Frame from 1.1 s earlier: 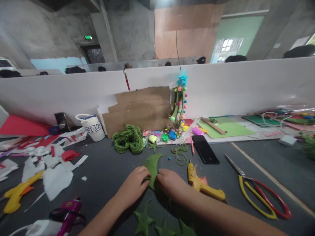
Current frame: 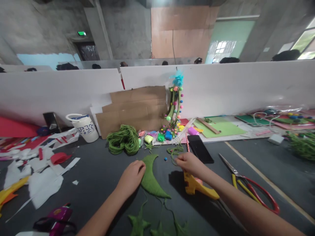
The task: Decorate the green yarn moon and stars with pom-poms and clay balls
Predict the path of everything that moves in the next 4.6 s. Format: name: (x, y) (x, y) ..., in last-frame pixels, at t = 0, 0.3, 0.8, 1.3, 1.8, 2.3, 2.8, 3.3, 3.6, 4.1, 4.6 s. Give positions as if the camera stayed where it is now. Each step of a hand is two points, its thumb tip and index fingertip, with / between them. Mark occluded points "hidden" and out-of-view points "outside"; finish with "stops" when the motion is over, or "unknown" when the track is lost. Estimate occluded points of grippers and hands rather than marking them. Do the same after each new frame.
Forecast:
green yarn moon with hanging stars: (150, 182) (148, 179) (147, 180) (147, 176) (145, 177) (149, 179) stops
left hand: (144, 167)/(146, 172) (140, 157)/(145, 154) (147, 152)/(148, 153) (151, 148)/(150, 149) (152, 149)/(152, 147) (154, 151)/(153, 149) stops
right hand: (175, 163)/(180, 168) (161, 157)/(161, 153) (149, 151)/(148, 147) (152, 146)/(151, 144) (150, 145)/(149, 146) (153, 159)/(150, 160) (153, 152)/(153, 149) (153, 153)/(152, 150) (154, 153)/(153, 150) (152, 152)/(152, 148) (153, 152)/(154, 153)

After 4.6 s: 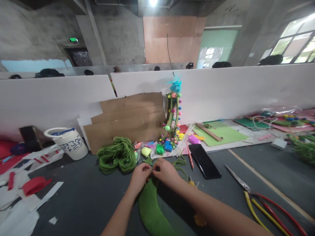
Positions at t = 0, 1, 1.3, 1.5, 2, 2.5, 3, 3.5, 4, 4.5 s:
green yarn moon with hanging stars: (150, 208) (152, 216) (155, 221) (155, 221) (152, 224) (153, 224) (153, 220) stops
left hand: (153, 167)/(153, 165) (159, 178)/(155, 174) (160, 180)/(158, 177) (159, 177)/(157, 176) (154, 176)/(158, 177) (154, 182)/(155, 181) (156, 175)/(153, 174) (158, 176)/(157, 176) (155, 175)/(155, 174) (159, 175)/(157, 176)
right hand: (152, 170)/(154, 170) (161, 159)/(157, 166) (165, 165)/(164, 168) (168, 164)/(162, 168) (162, 193)/(152, 191) (160, 180)/(159, 184) (155, 175)/(156, 178) (159, 172)/(156, 173) (155, 174)/(157, 175) (152, 171)/(153, 167)

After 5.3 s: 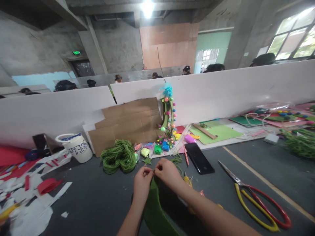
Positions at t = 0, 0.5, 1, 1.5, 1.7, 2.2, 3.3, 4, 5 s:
green yarn moon with hanging stars: (154, 212) (152, 211) (152, 212) (154, 211) (154, 209) (154, 209) (154, 204) stops
left hand: (154, 172)/(153, 172) (154, 172)/(156, 176) (158, 173)/(156, 177) (157, 176)/(155, 176) (158, 175)/(155, 177) (157, 177)/(156, 177) (149, 178)/(149, 174) (139, 176)/(138, 184) (145, 198)/(144, 187)
right hand: (153, 167)/(155, 168) (153, 164)/(154, 163) (154, 158)/(154, 155) unknown

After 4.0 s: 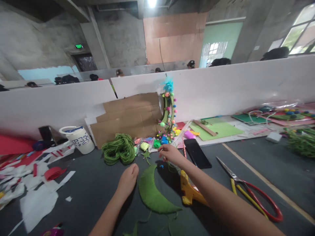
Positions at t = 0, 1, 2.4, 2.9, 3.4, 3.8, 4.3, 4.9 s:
green yarn moon with hanging stars: (150, 195) (148, 192) (145, 182) stops
small blue pom-pom: (161, 167) (161, 167) (143, 175) hidden hidden hidden hidden hidden
left hand: (138, 168)/(136, 175) (142, 188)/(142, 179) (147, 169)/(149, 165) (147, 165)/(151, 164) (134, 158)/(135, 158) (132, 156)/(131, 156) (131, 155)/(132, 156) (147, 159)/(147, 158)
right hand: (157, 152)/(156, 151) (160, 210)/(154, 198) (166, 155)/(167, 153) (164, 155)/(164, 151) (163, 150)/(163, 148) (160, 148)/(161, 145) (162, 148)/(161, 149) (143, 172)/(143, 168)

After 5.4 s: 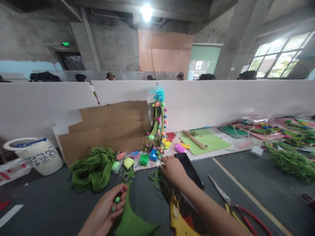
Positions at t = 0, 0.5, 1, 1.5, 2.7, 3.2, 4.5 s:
yellow hot glue gun: (179, 224) (178, 235) outside outside (163, 224) outside (188, 232)
handful of green and pink pom-poms: (117, 200) outside outside hidden hidden hidden outside
left hand: (124, 186)/(127, 190) (111, 218)/(114, 211) outside outside outside/(121, 226) outside (124, 224)/(129, 227)
right hand: (161, 165)/(162, 164) (197, 235)/(183, 227) outside/(171, 223) outside (159, 229)/(159, 220) outside outside/(188, 235)

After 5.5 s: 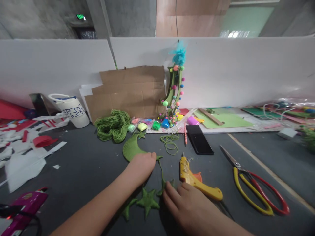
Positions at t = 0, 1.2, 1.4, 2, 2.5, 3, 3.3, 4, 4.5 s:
left hand: (152, 162)/(154, 160) (131, 157)/(132, 160) (126, 157)/(128, 159) (130, 160)/(128, 168) (124, 153)/(127, 158) (121, 153)/(124, 159) (119, 152)/(122, 157) (122, 153)/(124, 158) (127, 152)/(131, 154)
right hand: (171, 209)/(167, 199) (151, 210)/(151, 206) (156, 211)/(150, 199) (162, 198)/(160, 200) (136, 202)/(140, 199) (113, 223)/(118, 205) (110, 224)/(111, 207) (105, 229)/(113, 199) (163, 159)/(161, 160)

